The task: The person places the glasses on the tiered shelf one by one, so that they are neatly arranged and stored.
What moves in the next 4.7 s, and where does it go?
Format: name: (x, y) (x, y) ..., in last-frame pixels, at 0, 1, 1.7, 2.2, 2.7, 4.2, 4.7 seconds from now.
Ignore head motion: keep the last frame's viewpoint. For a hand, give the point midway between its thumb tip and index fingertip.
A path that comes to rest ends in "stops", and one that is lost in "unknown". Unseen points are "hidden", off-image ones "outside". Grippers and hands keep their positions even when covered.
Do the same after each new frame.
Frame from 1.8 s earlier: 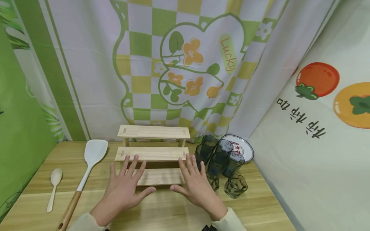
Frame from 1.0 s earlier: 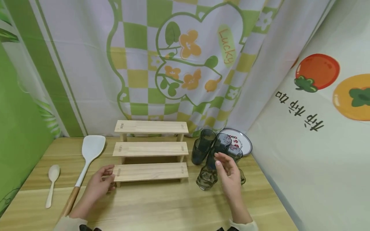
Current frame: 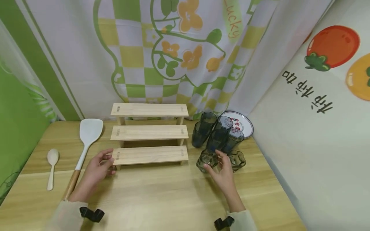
short faceted gray glass: (207, 161) (207, 162) (206, 162) (184, 140) (137, 103) (123, 100) (123, 100)
right hand: (212, 158) (207, 157) (206, 157) (183, 135) (135, 97) (139, 95) (209, 130)

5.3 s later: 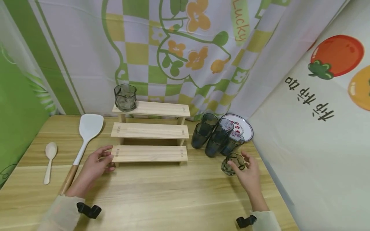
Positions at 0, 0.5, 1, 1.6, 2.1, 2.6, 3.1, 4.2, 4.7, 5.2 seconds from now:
short faceted gray glass: (232, 164) (232, 165) (232, 165) (232, 165) (223, 160) (189, 124) (158, 103) (153, 101) stops
right hand: (237, 156) (235, 158) (234, 159) (234, 159) (222, 152) (188, 119) (157, 95) (163, 96) (209, 120) (226, 142)

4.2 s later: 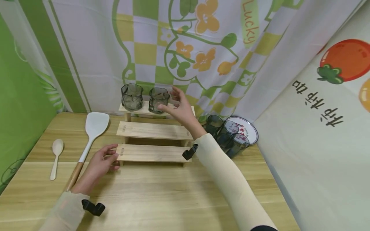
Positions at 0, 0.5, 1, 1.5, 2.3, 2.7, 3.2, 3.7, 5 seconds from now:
tall dark blue glass: (224, 142) (224, 142) (224, 142) (224, 142) (220, 145) (219, 146) (219, 146) (226, 147) (185, 97)
right hand: (170, 96) (214, 122) (231, 144) (230, 146) (225, 142) (222, 139) (221, 140) (228, 136) (186, 85)

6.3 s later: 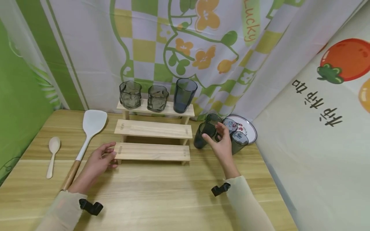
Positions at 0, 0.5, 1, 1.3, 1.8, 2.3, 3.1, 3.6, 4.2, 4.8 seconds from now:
tall dark blue glass: (202, 137) (203, 136) (204, 138) (204, 139) (204, 139) (208, 142) (187, 126) (138, 117) (130, 116) (130, 115)
right hand: (213, 127) (210, 128) (210, 131) (208, 132) (206, 132) (209, 133) (186, 116) (136, 105) (128, 104) (131, 107)

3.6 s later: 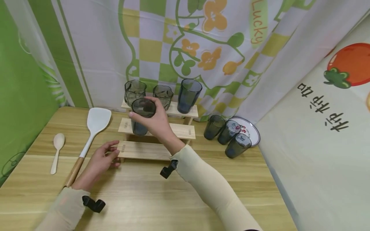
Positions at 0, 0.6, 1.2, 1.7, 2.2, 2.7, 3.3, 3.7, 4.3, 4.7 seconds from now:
tall dark blue glass: (142, 116) (135, 115) stops
right hand: (141, 105) (133, 103) (136, 107) (136, 107) (176, 122) (246, 133) (243, 138) stops

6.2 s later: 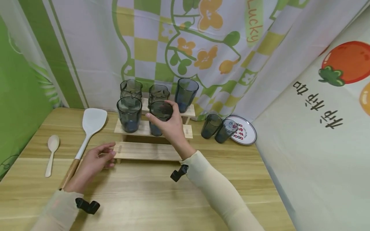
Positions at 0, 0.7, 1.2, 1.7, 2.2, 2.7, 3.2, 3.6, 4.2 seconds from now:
right hand: (160, 107) (162, 114) (162, 112) (184, 115) (231, 117) (232, 121) (230, 124) (229, 125) (231, 128)

